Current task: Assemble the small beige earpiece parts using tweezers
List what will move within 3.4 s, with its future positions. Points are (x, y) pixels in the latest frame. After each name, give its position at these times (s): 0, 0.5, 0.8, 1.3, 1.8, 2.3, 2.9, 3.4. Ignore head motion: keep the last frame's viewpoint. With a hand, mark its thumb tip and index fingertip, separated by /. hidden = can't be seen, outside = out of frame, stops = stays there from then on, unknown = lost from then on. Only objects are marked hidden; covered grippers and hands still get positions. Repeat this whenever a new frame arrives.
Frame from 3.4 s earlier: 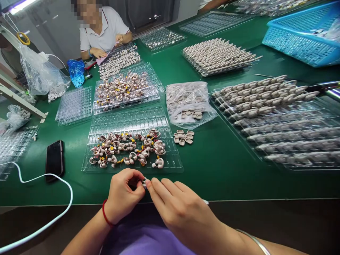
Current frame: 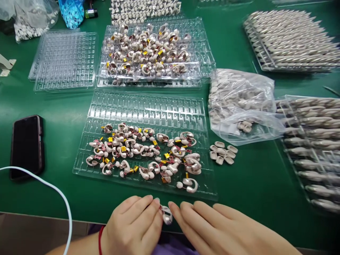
beige ear-clip earpiece: (166, 215) (165, 214) (163, 214) (165, 217) (165, 217) (164, 216) (170, 226) outside
white-tipped metal tweezers: hidden hidden hidden (259, 230) (258, 225) (259, 236) (189, 237) outside
left hand: (160, 225)/(165, 214) (161, 228)/(167, 213) (160, 232)/(166, 215) (161, 234)/(166, 216) (160, 231)/(165, 215) (160, 231)/(166, 214) (166, 233)/(174, 234) outside

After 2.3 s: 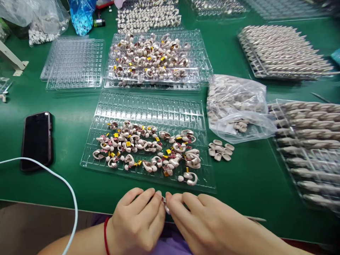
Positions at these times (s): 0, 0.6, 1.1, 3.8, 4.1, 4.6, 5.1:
beige ear-clip earpiece: (166, 205) (172, 213) outside (193, 238) (196, 239) (203, 243) (206, 243)
white-tipped metal tweezers: (253, 219) (190, 223) outside outside outside hidden outside
left hand: (163, 216)/(168, 204) (168, 219)/(175, 219) outside/(198, 245) outside/(185, 229) outside/(187, 228) outside/(195, 233) outside/(198, 232)
right hand: (180, 215)/(171, 206) (189, 215)/(171, 210) outside outside/(223, 234) outside unknown

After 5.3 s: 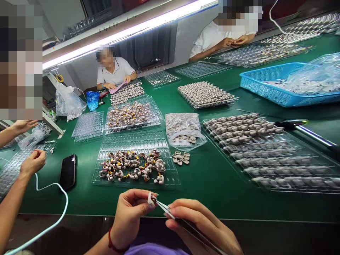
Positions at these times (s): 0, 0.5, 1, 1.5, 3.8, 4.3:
beige ear-clip earpiece: (152, 200) (153, 202) (154, 203) (154, 204) (154, 209) (156, 206)
white-tipped metal tweezers: (190, 228) (189, 231) (188, 231) (186, 231) (193, 212) (192, 217)
left hand: (157, 205)/(150, 198) (158, 206)/(152, 199) (159, 209)/(152, 201) (158, 209)/(152, 203) (156, 212)/(149, 203) (159, 211)/(156, 203)
right hand: (174, 220)/(171, 214) (174, 220)/(169, 220) (173, 222)/(167, 219) (171, 221)/(165, 220) (164, 209)/(162, 205) (161, 207)/(159, 205)

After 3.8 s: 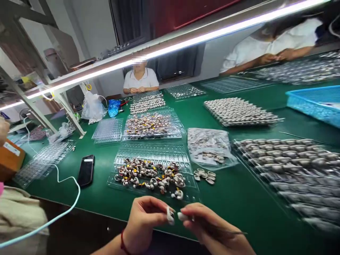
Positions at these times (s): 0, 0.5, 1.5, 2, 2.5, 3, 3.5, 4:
beige ear-clip earpiece: (171, 215) (173, 213) (179, 211) (180, 212) (179, 213) (178, 213) (180, 217) (181, 201)
white-tipped metal tweezers: (215, 227) (213, 232) (216, 225) (218, 223) (216, 223) (215, 223) (217, 222) (208, 206)
left hand: (174, 218)/(165, 209) (176, 219)/(173, 211) (179, 220)/(175, 211) (179, 221)/(173, 213) (178, 222)/(175, 214) (178, 222)/(174, 214) (180, 225)/(173, 218) (179, 205)/(177, 204)
right hand: (182, 218)/(180, 214) (178, 215)/(177, 212) (178, 214)/(175, 216) (178, 216)/(176, 219) (178, 215)/(176, 221) (176, 215)/(176, 222) (175, 221)/(183, 230) (182, 205)/(178, 206)

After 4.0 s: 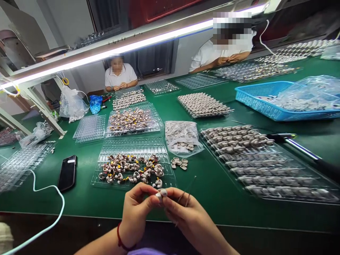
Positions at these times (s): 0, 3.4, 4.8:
white-tipped metal tweezers: (184, 195) (147, 164) (171, 165)
left hand: (160, 199)/(159, 197) (113, 199)/(112, 184) (157, 187)/(153, 183)
right hand: (162, 198)/(160, 199) (136, 168)/(145, 175) (159, 168)/(155, 178)

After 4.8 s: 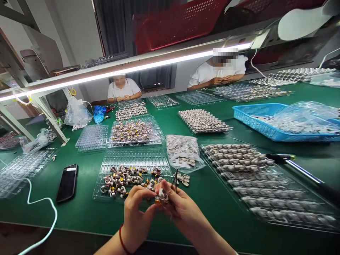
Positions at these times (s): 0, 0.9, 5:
white-tipped metal tweezers: (175, 181) (185, 215) hidden
beige ear-clip earpiece: (162, 197) (158, 206) hidden
right hand: (163, 183)/(158, 193) (162, 209)/(159, 207) unknown

